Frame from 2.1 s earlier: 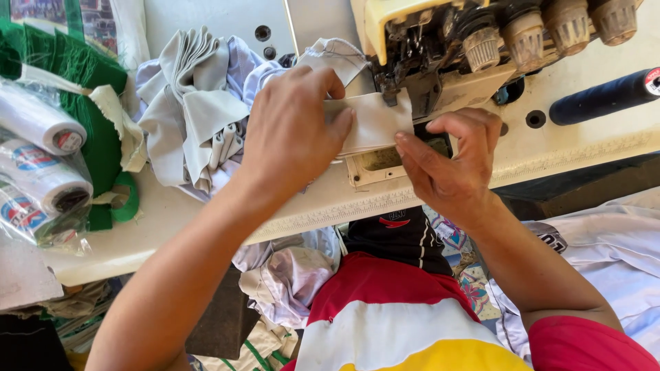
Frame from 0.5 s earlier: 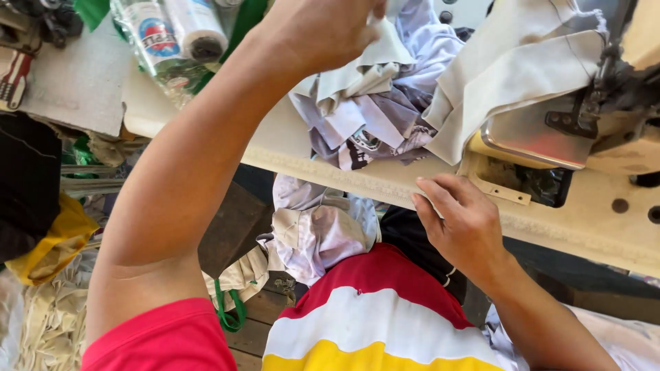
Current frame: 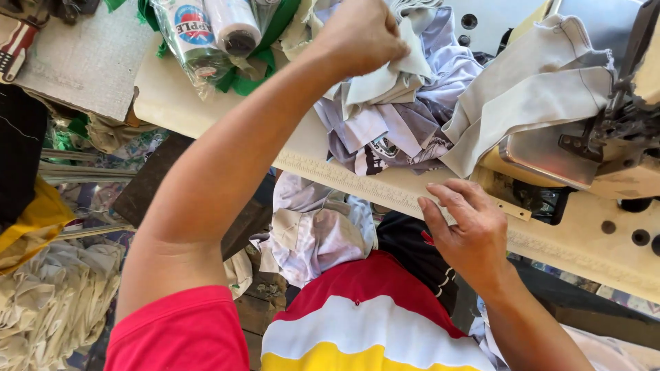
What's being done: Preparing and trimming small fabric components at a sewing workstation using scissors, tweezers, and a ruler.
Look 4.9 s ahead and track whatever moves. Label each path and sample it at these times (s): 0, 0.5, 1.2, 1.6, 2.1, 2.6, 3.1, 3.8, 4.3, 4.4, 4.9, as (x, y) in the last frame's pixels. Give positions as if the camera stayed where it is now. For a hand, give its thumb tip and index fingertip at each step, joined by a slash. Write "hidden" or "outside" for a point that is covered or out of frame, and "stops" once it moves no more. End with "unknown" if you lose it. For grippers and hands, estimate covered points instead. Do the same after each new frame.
light grey fabric strip: (387, 74) (508, 88) (486, 136) (454, 211) (521, 183) (547, 167) (553, 171) (553, 159) (591, 159) (591, 156) (601, 117)
left hand: (409, 47)/(397, 60) (518, 48)/(492, 47) (501, 127)/(467, 133) (455, 191)/(477, 125) (534, 176)/(497, 174) (543, 140)/(515, 150) (542, 141)/(522, 144) (540, 131)/(520, 127) (571, 178)/(589, 175) (571, 175)/(590, 170) (585, 150)/(606, 142)
right hand: (422, 199)/(429, 187) (469, 153)/(459, 130) (513, 141)/(501, 118) (489, 172)/(484, 172) (580, 172)/(576, 171) (598, 197)/(621, 197) (580, 202)/(582, 196) (586, 190)/(592, 183) (579, 197)/(589, 178) (579, 195)/(591, 173) (606, 232)/(620, 214)

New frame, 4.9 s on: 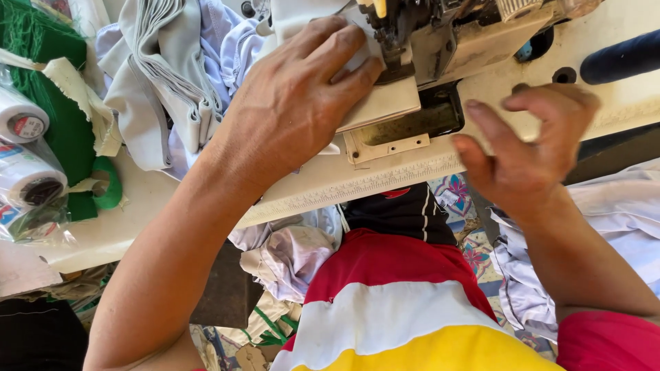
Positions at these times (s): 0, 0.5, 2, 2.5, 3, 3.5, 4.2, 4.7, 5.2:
light grey fabric strip: hidden hidden (322, 172) (206, 112) (149, 144) (137, 156) hidden hidden hidden
light grey fabric strip: (351, 36) (347, 27) (295, 233) (130, 129) (60, 113) (136, 214) (79, 231) (128, 129) (132, 152)
large metal scissors: hidden hidden outside outside (486, 134) (285, 221) (198, 193) (268, 170) (257, 158)
left hand: (368, 77)/(375, 58) (327, 57)/(344, 37) (273, 251)/(284, 229) (124, 203)/(90, 107) (21, 116)/outside (116, 211)/(114, 142) (65, 228)/(49, 150) (62, 88)/(8, 12) (131, 126)/(117, 51)

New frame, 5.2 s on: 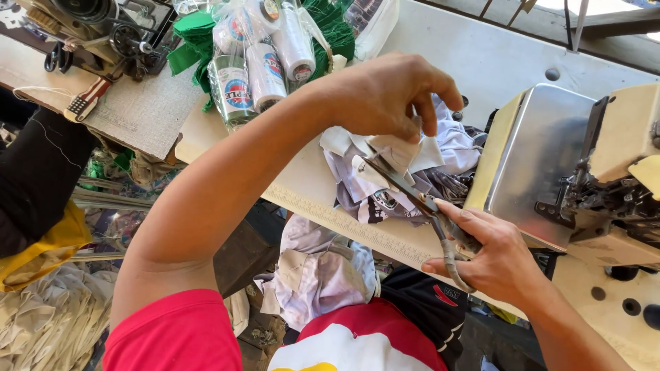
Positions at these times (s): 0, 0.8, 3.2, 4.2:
light grey fabric strip: (394, 151) (423, 138) (476, 175) (508, 326)
large metal scissors: (429, 209) (471, 189) hidden hidden
left hand: (419, 142)/(457, 110) (427, 142)/(424, 157) (488, 117)/(529, 95) (504, 306)/(512, 315)
right hand: (427, 271)/(435, 201) (462, 239)/(451, 188) outside (598, 291)/(588, 294)

